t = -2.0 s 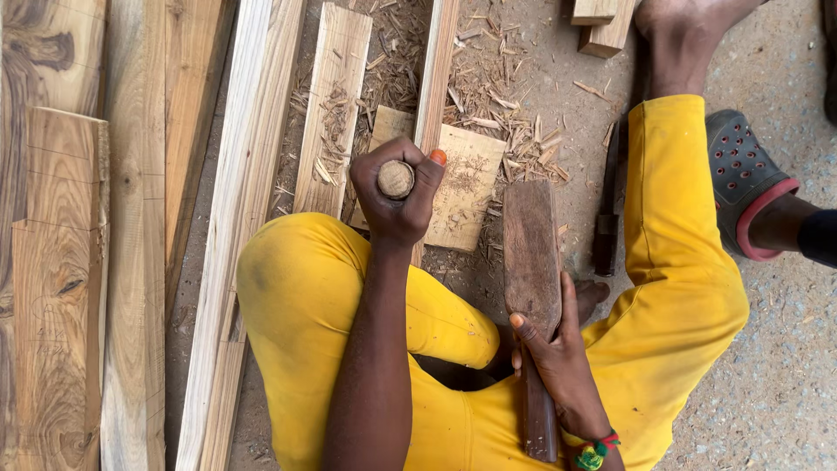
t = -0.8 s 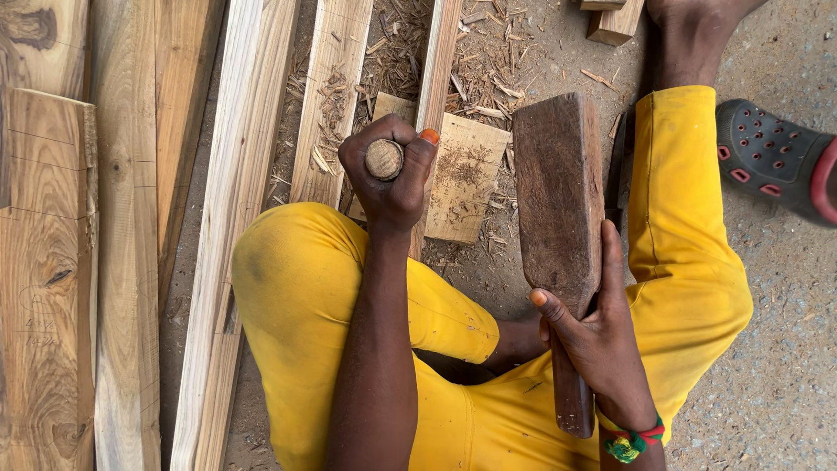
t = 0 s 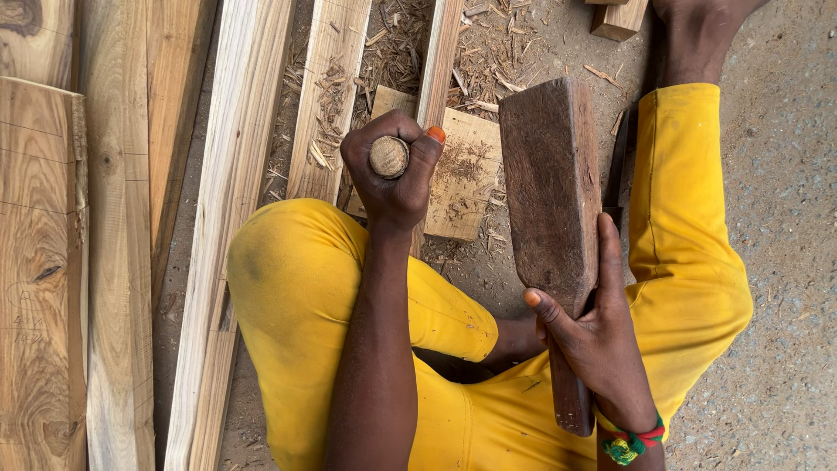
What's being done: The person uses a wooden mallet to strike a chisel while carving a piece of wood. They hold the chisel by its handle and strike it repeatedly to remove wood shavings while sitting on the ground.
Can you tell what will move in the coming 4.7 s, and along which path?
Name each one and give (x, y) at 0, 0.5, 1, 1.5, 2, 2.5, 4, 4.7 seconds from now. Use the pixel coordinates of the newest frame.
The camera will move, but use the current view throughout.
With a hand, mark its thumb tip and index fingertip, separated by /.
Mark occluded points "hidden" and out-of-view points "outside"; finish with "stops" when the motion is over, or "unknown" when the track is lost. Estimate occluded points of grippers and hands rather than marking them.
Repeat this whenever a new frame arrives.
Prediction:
dark wooden mallet: (555, 235) (603, 158) (587, 179) (487, 177) (471, 171) (491, 151) (538, 140) (391, 114)
chisel with round wooden handle: (388, 157) (397, 147) (393, 165) (402, 161) (410, 157) (419, 154) (403, 125) hidden
left hand: (433, 133)/(422, 158) (441, 121)/(424, 151) (428, 140)/(421, 151) (446, 141)/(431, 156) (453, 140)/(433, 156) (472, 152)/(453, 145) (432, 99)/(427, 121) (460, 119)/(429, 101)
right hand: (531, 293)/(604, 215) (558, 299)/(707, 188) (578, 329)/(692, 196) (537, 318)/(624, 182) (492, 326)/(604, 171) (494, 277)/(619, 108) (521, 287)/(653, 104) (423, 203)/(431, 37)

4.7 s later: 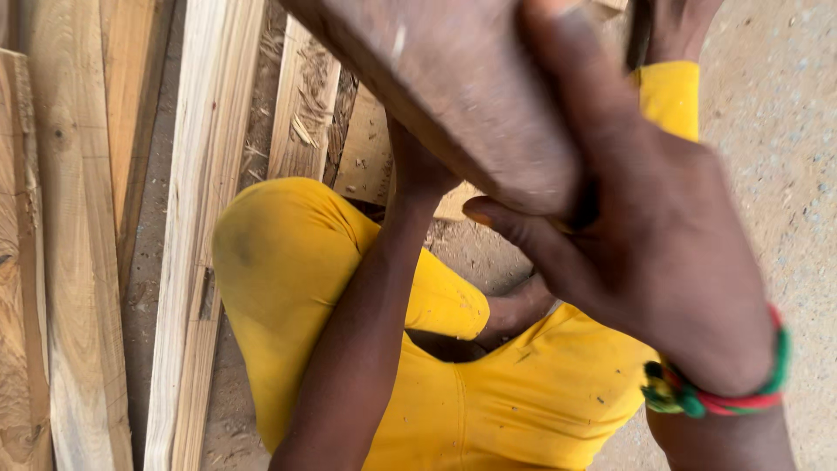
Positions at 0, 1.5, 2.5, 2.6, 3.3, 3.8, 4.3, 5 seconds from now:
dark wooden mallet: (464, 105) (575, 129) (521, 101) (466, 87) (566, 144) (539, 231) (544, 231) (529, 220)
chisel with round wooden handle: hidden (457, 135) hidden hidden (430, 63) (434, 62) (427, 107) hidden
left hand: (485, 100)/(450, 77) (502, 129)/(480, 116) (487, 121)/(475, 121) (490, 124)/(476, 122) (475, 43)/(460, 82) (493, 25)/(471, 74) (467, 69)/(451, 119) (389, 115)/(423, 116)
right hand: (483, 206)/(540, 14) (555, 232)/(698, 35) (517, 195)/(608, 30) (482, 192)/(533, 27) (533, 205)/(627, 113) (519, 255)/(567, 219) (529, 244)/(560, 217) (334, 76)/(353, 53)

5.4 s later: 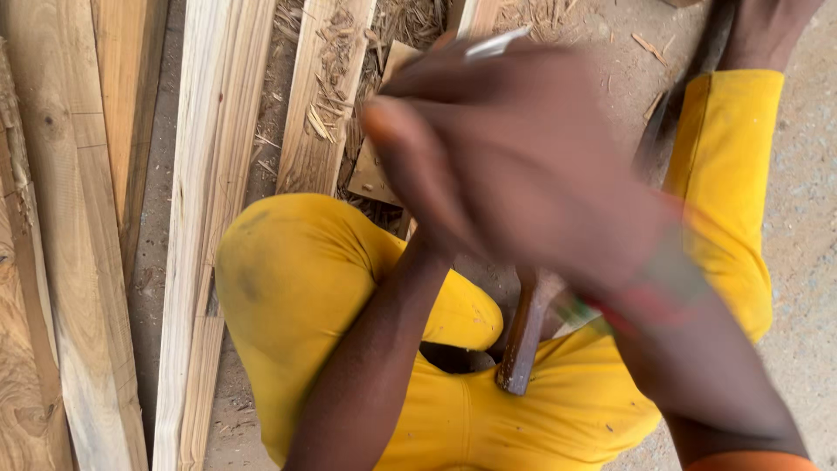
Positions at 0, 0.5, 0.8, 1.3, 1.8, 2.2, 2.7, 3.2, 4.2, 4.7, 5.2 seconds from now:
chisel with round wooden handle: hidden hidden (559, 178) (504, 164) (208, 210) (450, 182) (226, 267) (276, 220) (448, 175) (565, 213) (539, 190)
left hand: (396, 153)/(468, 125) (411, 143)/(470, 116) (588, 167)/(569, 167) (567, 137)/(540, 174) (257, 112)/(281, 177) (509, 137)/(490, 186) (205, 202)/(264, 243) (299, 134)/(329, 193) (487, 130)/(479, 175) (603, 183)/(579, 215) (587, 164)/(570, 165)
right hand: (383, 140)/(449, 178) (401, 158)/(425, 164) (681, 189)/(643, 165) (695, 274)/(663, 259) (420, 202)/(429, 155) (517, 286)/(514, 259) (491, 203)/(495, 185) (469, 191)/(472, 187) (588, 242)/(587, 220) (724, 194)/(680, 134) (758, 203)/(699, 142)

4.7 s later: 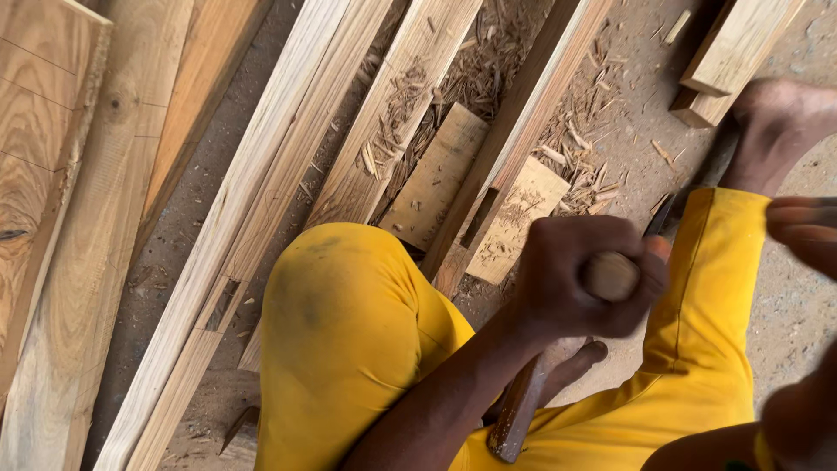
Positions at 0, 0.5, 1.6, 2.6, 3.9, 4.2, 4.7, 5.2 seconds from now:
chisel with round wooden handle: (607, 276) (592, 250) (562, 235) hidden (495, 205) (488, 189) (504, 209) (513, 208)
left hand: (652, 259)/(619, 281) (649, 239)/(631, 235) (611, 211)/(590, 197) (566, 200)/(546, 215) (555, 187)/(519, 222) (541, 164)/(506, 201) (562, 199)/(526, 177) (462, 160)/(528, 143)
right hand: (778, 300)/(745, 236) (770, 307)/(730, 241) (497, 187)/(481, 165) (475, 178)/(504, 201) (742, 357)/(669, 307) (723, 323)/(646, 274) (605, 264)/(572, 215) (513, 173)/(487, 168)

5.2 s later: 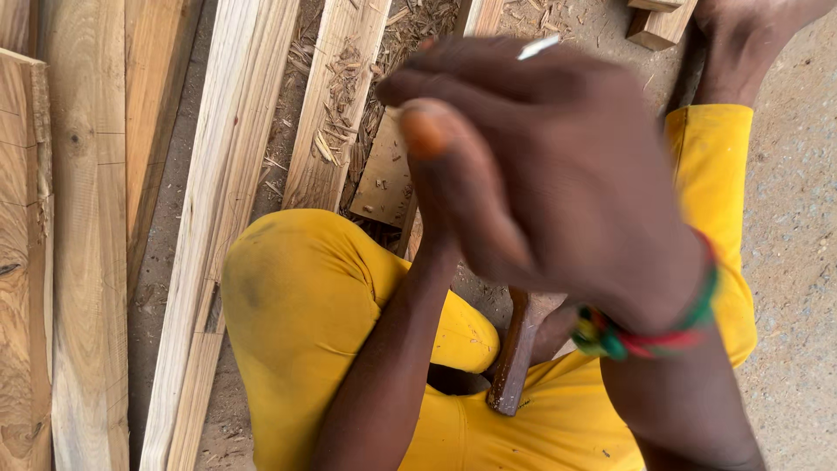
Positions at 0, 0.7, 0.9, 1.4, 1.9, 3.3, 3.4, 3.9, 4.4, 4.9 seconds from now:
dark wooden mallet: (530, 307) (530, 307) (530, 307) (530, 307) (530, 307) (573, 274) (576, 274) (603, 274) (645, 227) (530, 178)
chisel with round wooden handle: (476, 163) (495, 161) (497, 166) hidden hidden (460, 165) (462, 169) (474, 176) (461, 181) hidden
left hand: (410, 125)/(478, 90) (527, 136)/(506, 158) (521, 138)/(513, 135) (496, 151)/(505, 132) (494, 114)/(485, 144) (515, 142)/(488, 184) (515, 143)/(491, 184) (525, 152)/(498, 188) (515, 170)/(480, 172) (487, 176)/(446, 118)
right hand: (407, 121)/(405, 125) (676, 217)/(574, 120) (531, 178)/(490, 131) (425, 162)/(474, 165) (401, 142)/(449, 183) (551, 288)/(591, 267) (553, 286)/(590, 265) (564, 294)/(635, 261) (575, 311)/outside (523, 295)/(677, 129)

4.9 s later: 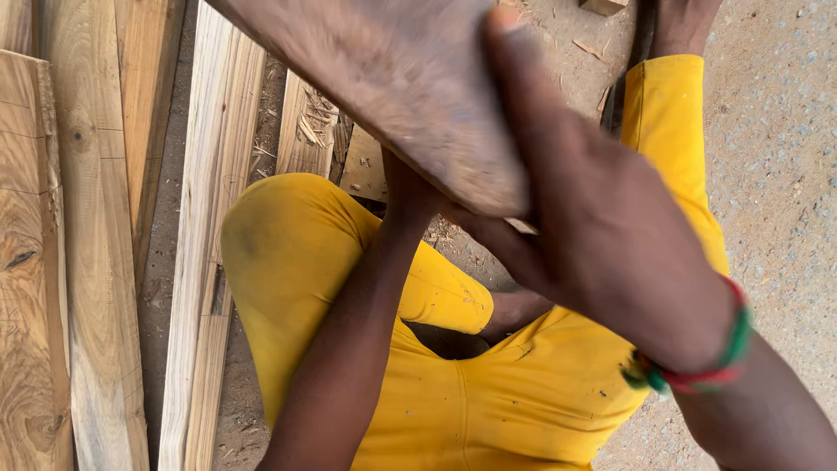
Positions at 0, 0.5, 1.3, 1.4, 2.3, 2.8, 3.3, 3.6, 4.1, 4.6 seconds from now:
dark wooden mallet: (412, 98) (389, 106) (534, 113) (569, 119) (550, 122) (482, 138) (754, 195) (694, 156) (415, 96) (588, 109)
chisel with round wooden handle: hidden hidden (431, 150) (440, 146) (435, 141) (423, 136) (406, 130) (415, 129) (424, 134) (431, 138)
left hand: (449, 158)/(405, 112) (450, 141)/(410, 111) (467, 137)/(441, 115) (471, 136)/(446, 115) (482, 141)/(466, 131) (495, 133)/(471, 142) (464, 105)/(435, 143) (465, 99)/(440, 138) (469, 126)/(450, 123) (466, 124)/(448, 136)
right hand: (448, 217)/(501, 30) (459, 219)/(491, 60) (491, 244)/(603, 38) (497, 235)/(612, 36) (512, 225)/(627, 61) (505, 261)/(597, 109) (711, 286)/(666, 267) (638, 261)/(636, 263) (449, 211)/(490, 50) (521, 240)/outside

